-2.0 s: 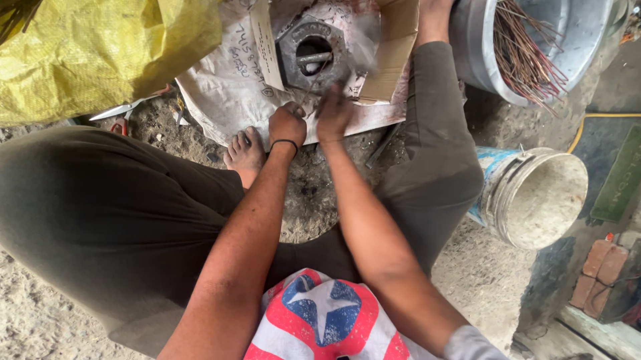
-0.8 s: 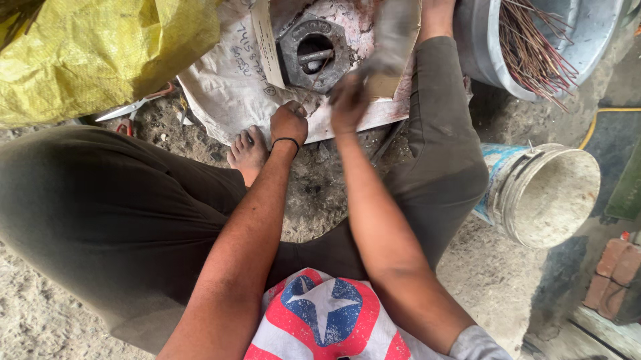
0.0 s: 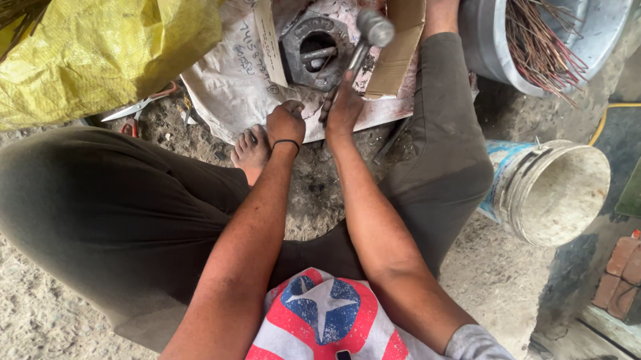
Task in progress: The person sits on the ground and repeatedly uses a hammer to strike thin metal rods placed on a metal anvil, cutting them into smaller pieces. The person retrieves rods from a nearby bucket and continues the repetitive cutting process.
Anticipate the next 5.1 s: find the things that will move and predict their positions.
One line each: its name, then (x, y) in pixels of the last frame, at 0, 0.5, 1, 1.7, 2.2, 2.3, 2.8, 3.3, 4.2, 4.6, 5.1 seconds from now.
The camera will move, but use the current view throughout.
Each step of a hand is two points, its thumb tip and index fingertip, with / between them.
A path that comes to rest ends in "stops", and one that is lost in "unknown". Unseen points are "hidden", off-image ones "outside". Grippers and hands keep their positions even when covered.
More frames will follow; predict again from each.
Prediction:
steel sledge hammer: (362, 52) (452, 32) (495, 97) (506, 84) (547, 93) (553, 98) (473, 143) (501, 147) (533, 141) (540, 140) (561, 142)
left hand: (297, 110)/(301, 106) (298, 110)/(300, 105) (304, 107)/(305, 107) (316, 93)/(320, 95) outside outside (445, 40)/(447, 35) (475, 47)/(468, 36) (460, 68)/(464, 64) (504, 39)/(498, 32) (464, 45)/(452, 45)
right hand: (352, 70)/(335, 93) (425, 63)/(391, 81) (477, 120)/(431, 128) (489, 109)/(448, 112) (520, 119)/(471, 111) (522, 124)/(473, 116) (443, 131)/(437, 128) (494, 128)/(463, 137) (516, 130)/(478, 139) (517, 128)/(480, 138) (527, 129)/(487, 139)

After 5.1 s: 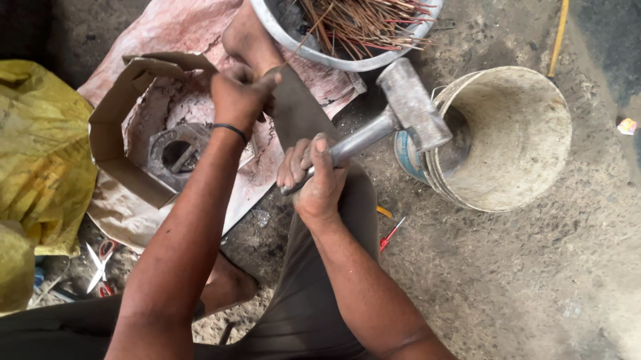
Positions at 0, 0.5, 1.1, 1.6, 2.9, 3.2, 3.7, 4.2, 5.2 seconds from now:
steel sledge hammer: (383, 124) (367, 113) (286, 125) (177, 164) (175, 135) (198, 157) (188, 151) (191, 122) (258, 109)
thin copper rod: hidden hidden (200, 178) (211, 165) (217, 162) (221, 182) (216, 162) (216, 161) (195, 172)
left hand: (277, 74)/(266, 82) (252, 114)/(260, 117) (206, 213)/(207, 213) (216, 205)/(220, 200) (225, 201)/(230, 199) (222, 200)/(228, 199) (224, 201)/(229, 199) (223, 200)/(229, 198) (211, 205)/(218, 204)
right hand: (321, 144)/(311, 166) (311, 137)/(305, 164) (255, 160)/(265, 181) (172, 211)/(194, 209) (170, 162)/(181, 177) (190, 165)/(214, 190) (168, 171)/(189, 183) (186, 151)/(200, 171) (257, 149)/(262, 161)

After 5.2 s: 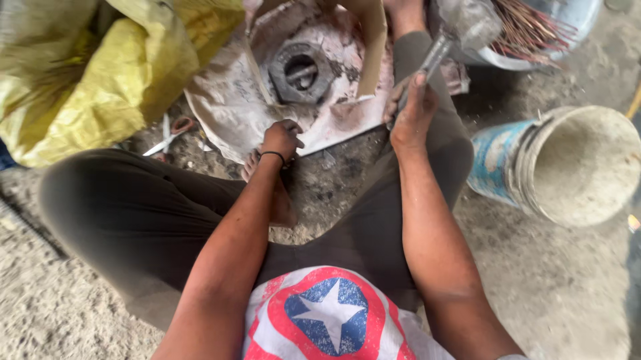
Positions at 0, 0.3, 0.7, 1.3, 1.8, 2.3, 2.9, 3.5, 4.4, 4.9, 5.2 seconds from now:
steel sledge hammer: (441, 48) (448, 50) (473, 47) (456, 106) (528, 104) (534, 108) (518, 86) (403, 65) (325, 64) (372, 42) (322, 75)
thin copper rod: hidden hidden hidden hidden hidden hidden (295, 88) (305, 92) (312, 96) (314, 89) (307, 108)
left hand: (296, 128)/(301, 130) (230, 102)/(239, 102) (5, 103)/(10, 99) (439, 22)/(437, 21) (487, 59)/(479, 49) (418, 54)/(417, 51) (284, 127)/(285, 123) (291, 127)/(293, 128) (300, 125)/(303, 127) stops
right hand: (422, 80)/(402, 97) (430, 78)/(408, 97) (447, 84)/(417, 95) (433, 89)/(422, 107) (506, 95)/(463, 109) (508, 96)/(469, 109) (480, 82)/(451, 102) (377, 85)/(375, 96) (319, 73)/(316, 98) (337, 64)/(328, 65) (313, 86)/(310, 118)

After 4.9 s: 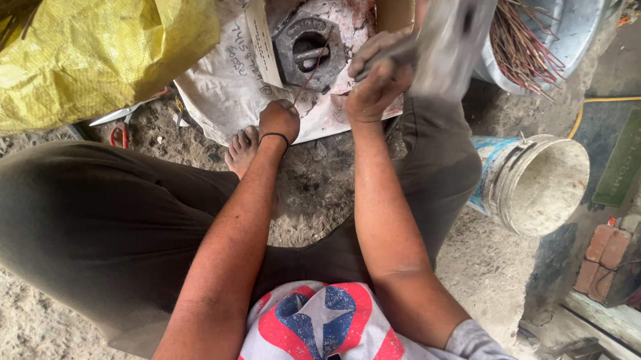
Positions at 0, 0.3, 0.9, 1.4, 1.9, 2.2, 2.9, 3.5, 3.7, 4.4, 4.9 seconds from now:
steel sledge hammer: (419, 48) (331, 59) (337, 55) (395, 41) (346, 52) (371, 40) (370, 41) (460, 71) (483, 57) (456, 102) (571, 153)
thin copper rod: (312, 69) (302, 89) (306, 81) (310, 72) (311, 73) (314, 63) (306, 84) hidden hidden hidden hidden
left hand: (293, 107)/(294, 109) (291, 106)/(292, 107) (291, 106)/(292, 107) (290, 105)/(291, 107) (294, 109)/(297, 110) (291, 105)/(294, 108) (288, 108)/(290, 109) (297, 94)/(302, 87) (216, 45)/(223, 34) outside (480, 57)/(477, 52)
right hand: (378, 65)/(357, 58) (318, 70)/(309, 104) (331, 64)/(321, 94) (379, 58)/(358, 65) (338, 65)/(320, 91) (357, 61)/(338, 85) (357, 59)/(337, 83) (446, 93)/(415, 101) (459, 91)/(417, 104) (416, 99)/(414, 106) (540, 137)/(495, 135)

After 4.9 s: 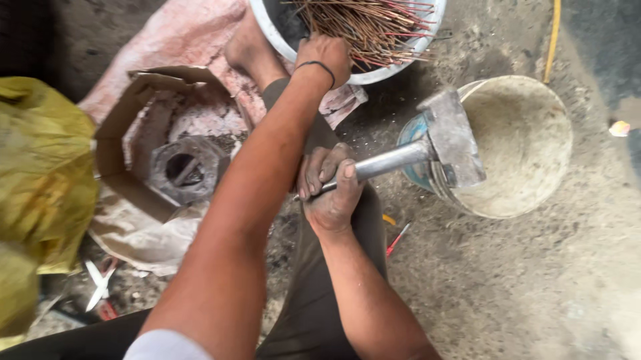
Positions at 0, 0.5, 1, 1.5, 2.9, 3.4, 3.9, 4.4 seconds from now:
steel sledge hammer: (416, 152) (410, 151) (417, 142) (410, 138) (247, 146) (219, 154) (199, 170) (204, 169)
thin copper rod: hidden hidden hidden hidden (206, 180) (217, 178) (226, 184) (224, 177)
left hand: (343, 61)/(340, 57) (316, 39)/(320, 40) (332, 48)/(336, 43) (331, 34)/(328, 31) (221, 228)/(218, 223) (220, 213)/(225, 209) (228, 207)/(234, 207) (229, 206)/(235, 207)
right hand: (351, 168)/(328, 178) (350, 170)/(327, 181) (363, 161)/(334, 176) (356, 156)/(333, 176) (223, 183)/(241, 198) (211, 190)/(231, 202) (195, 183)/(216, 201) (187, 190)/(204, 199)

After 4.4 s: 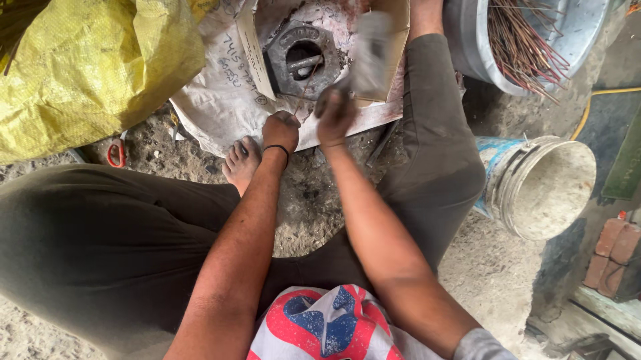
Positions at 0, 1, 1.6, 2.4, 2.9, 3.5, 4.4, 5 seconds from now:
steel sledge hammer: (357, 74) (380, 52) (384, 50) (424, 36) (486, 76) (504, 79) (499, 150) (536, 161)
thin copper rod: (306, 88) (305, 88) (307, 87) (302, 86) (298, 72) (322, 78) hidden hidden
left hand: (294, 117)/(295, 121) (297, 115)/(295, 118) (297, 116)/(296, 120) (291, 117)/(294, 118) (288, 110)/(291, 114) (300, 104)/(306, 113) outside (477, 55)/(471, 52)
right hand: (336, 82)/(320, 99) (356, 72)/(337, 92) (358, 72)/(341, 91) (398, 65)/(371, 94) (463, 108)/(422, 124) (478, 103)/(440, 116) (460, 124)/(450, 123) (506, 125)/(479, 137)

